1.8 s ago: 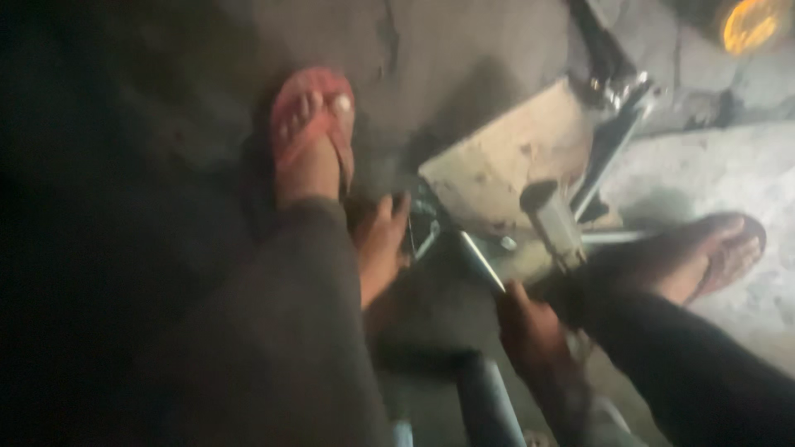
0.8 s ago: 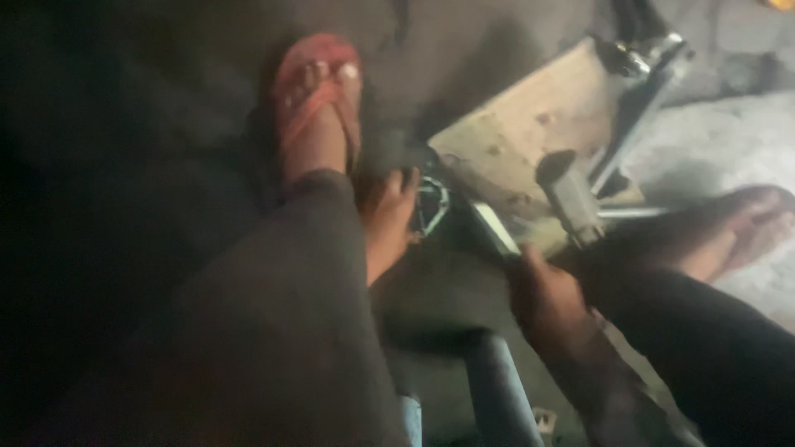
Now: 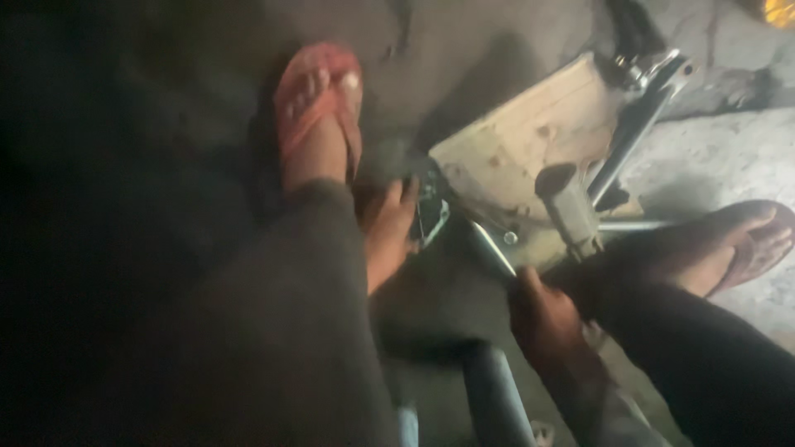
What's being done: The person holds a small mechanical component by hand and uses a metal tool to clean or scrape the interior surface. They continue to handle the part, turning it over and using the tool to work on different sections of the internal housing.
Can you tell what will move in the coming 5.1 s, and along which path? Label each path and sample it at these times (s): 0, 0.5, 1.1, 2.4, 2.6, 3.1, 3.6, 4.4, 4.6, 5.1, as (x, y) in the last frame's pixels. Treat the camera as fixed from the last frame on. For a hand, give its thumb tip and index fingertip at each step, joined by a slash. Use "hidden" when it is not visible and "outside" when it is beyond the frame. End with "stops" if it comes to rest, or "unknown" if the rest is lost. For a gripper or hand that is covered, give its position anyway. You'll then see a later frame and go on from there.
metal T-handle socket wrench: (494, 250) (539, 255) (521, 271) (497, 248) (529, 255) (500, 255) (484, 256) (494, 249) (489, 246) (499, 258)
right hand: (526, 293)/(528, 291) (534, 295)/(534, 290) (525, 305)/(529, 294) (522, 293)/(521, 295) (539, 284)/(518, 310) (520, 297)/(520, 290) (514, 294)/(512, 298) (514, 290)/(519, 277) (513, 282)/(509, 282) (516, 293)/(511, 304)

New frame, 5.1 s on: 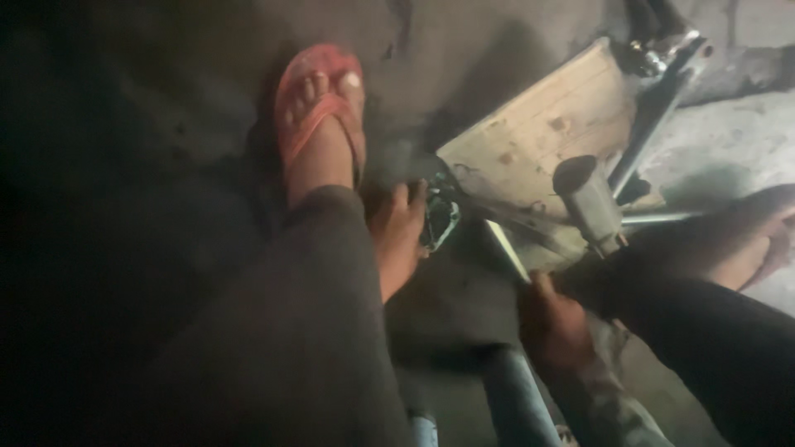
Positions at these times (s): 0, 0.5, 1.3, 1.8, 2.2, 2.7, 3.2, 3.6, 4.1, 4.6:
metal T-handle socket wrench: (508, 251) (526, 246) (490, 296) (483, 285) (496, 300) (487, 286) (506, 303) (510, 302) (492, 296) (514, 311)
right hand: (528, 287)/(523, 299) (527, 297)/(533, 294) (507, 330)/(511, 321) (508, 332)/(507, 321) (509, 340)/(510, 323) (506, 334)/(506, 320) (513, 346)/(515, 328) (509, 338)/(510, 327) (510, 333)/(512, 330) (512, 335)/(511, 335)

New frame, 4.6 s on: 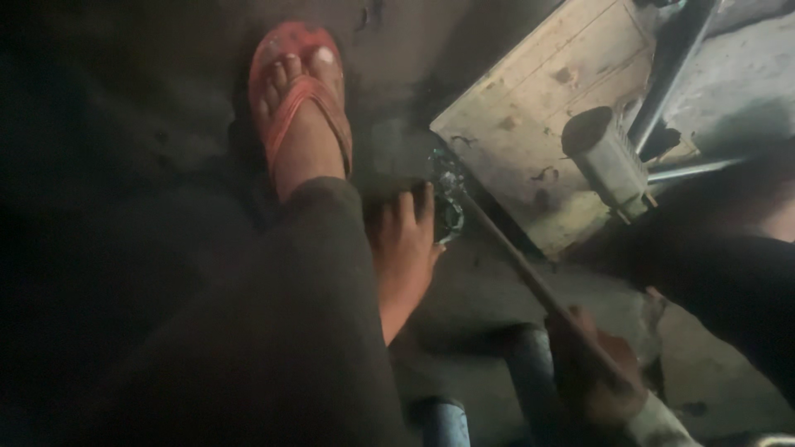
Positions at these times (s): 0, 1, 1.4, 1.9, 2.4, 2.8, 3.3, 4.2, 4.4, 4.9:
small metal housing cover: (442, 219) (442, 225) (441, 226) (431, 236) (450, 210) (465, 206) (445, 196) (452, 199) (451, 197) (444, 188)
metal T-handle socket wrench: (547, 300) (516, 291) (526, 273) (562, 265) (576, 259) (585, 259) (565, 273) (542, 241) (549, 258) (540, 246)
left hand: (438, 247)/(425, 185) (439, 251)/(428, 190) (439, 250)/(428, 187) (419, 231)/(406, 218) (423, 239)/(415, 211) (452, 230)/(473, 177) (446, 236)/(421, 168) (447, 231)/(433, 170) (447, 228)/(432, 167) (448, 216)/(421, 151)
right hand: (548, 327)/(546, 327) (527, 332)/(534, 325) (536, 311)/(545, 310) (567, 317)/(571, 318) (582, 315)/(581, 310) (589, 311)/(590, 312) (579, 326)/(575, 319) (568, 295)/(564, 303) (569, 296)/(569, 296) (562, 288)/(559, 277)

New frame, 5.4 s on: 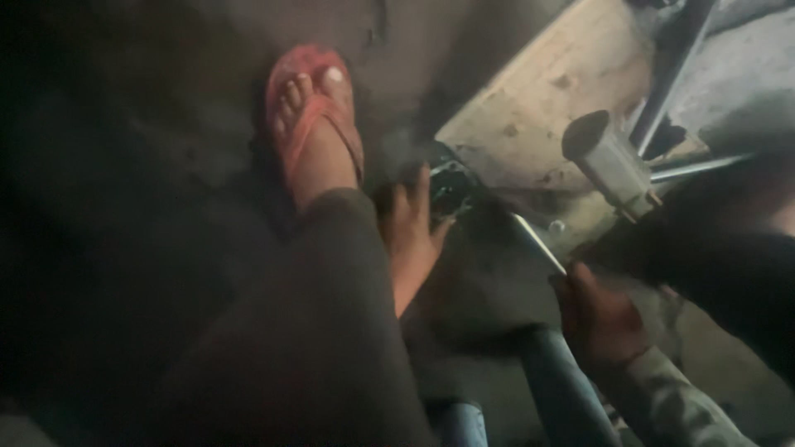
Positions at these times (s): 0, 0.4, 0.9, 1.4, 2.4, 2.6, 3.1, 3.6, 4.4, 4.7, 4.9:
small metal housing cover: (448, 190) (444, 192) (446, 195) (442, 200) (447, 199) (437, 194) (438, 199) (435, 196) (434, 195) (428, 181) (431, 191)
metal T-handle socket wrench: (539, 243) (545, 244) (567, 243) (556, 242) (560, 265) (536, 224) (555, 272) (546, 239) (534, 251) (515, 222) (564, 224)
left hand: (450, 223)/(422, 169) (447, 222)/(419, 167) (448, 227)/(420, 171) (444, 223)/(413, 168) (446, 228)/(413, 175) (443, 227)/(410, 176) (440, 228)/(408, 173) (439, 227)/(407, 176) (441, 224)/(408, 173) (433, 218)/(401, 168) (439, 221)/(403, 169)
right hand: (570, 297)/(577, 297) (578, 301)/(584, 292) (578, 292)/(579, 291) (567, 266)/(569, 255) (578, 302)/(581, 310) (573, 303)/(577, 310) (572, 303)/(577, 303) (565, 291)/(572, 291) (560, 291)/(561, 284) (545, 284)/(551, 270) (586, 261)/(569, 282)

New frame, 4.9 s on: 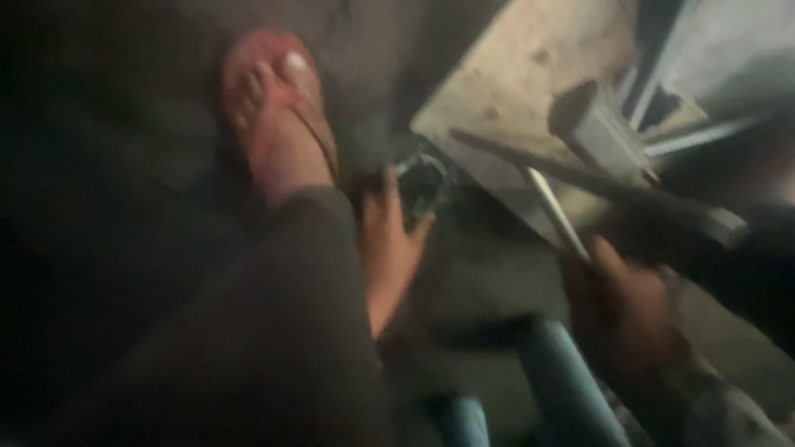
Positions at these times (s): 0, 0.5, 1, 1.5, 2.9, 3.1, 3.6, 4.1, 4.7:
small metal housing cover: (419, 186) (424, 188) (425, 189) (423, 177) (430, 199) (422, 193) (432, 201) (420, 188) (419, 195)
metal T-handle socket wrench: (559, 215) (528, 243) (565, 240) (523, 232) (550, 237) (511, 224) (565, 236) (508, 211) (533, 233)
right hand: (584, 253)/(567, 276) (577, 277)/(570, 270) (565, 282)/(563, 277) (552, 276)/(551, 277) (563, 274)/(567, 259) (556, 264)/(560, 265) (562, 267)/(565, 275) (559, 254)/(550, 277) (553, 282)/(551, 271)

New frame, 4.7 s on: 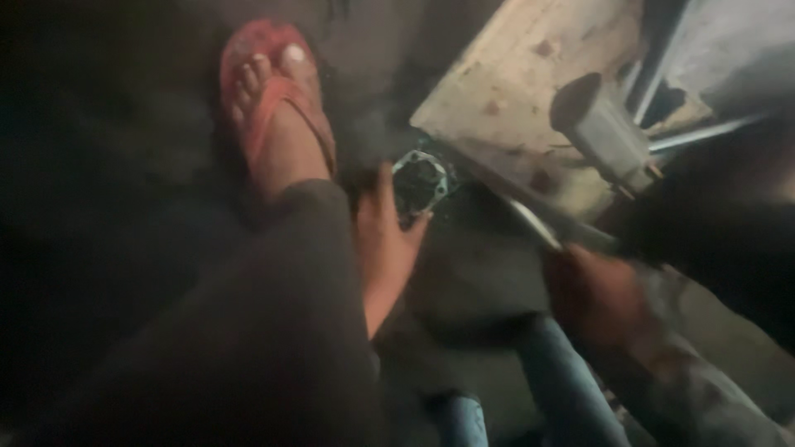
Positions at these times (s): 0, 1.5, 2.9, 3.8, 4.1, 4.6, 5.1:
small metal housing cover: (419, 185) (417, 200) (411, 195) (407, 206) (412, 203) (428, 223) (498, 304)
metal T-handle socket wrench: (534, 223) (501, 247) (498, 233) (482, 239) (474, 243) (550, 213) (551, 199)
left hand: (424, 216)/(383, 163) (426, 226)/(388, 175) (421, 224)/(384, 171) (416, 234)/(379, 185) (417, 230)/(382, 183) (449, 256)/(397, 194) (502, 350)/(462, 254)
right hand: (554, 273)/(552, 262) (556, 268)/(546, 284) (537, 279)/(538, 260) (527, 290)/(528, 276) (522, 289)/(526, 277) (571, 283)/(577, 269) (568, 279)/(548, 261)

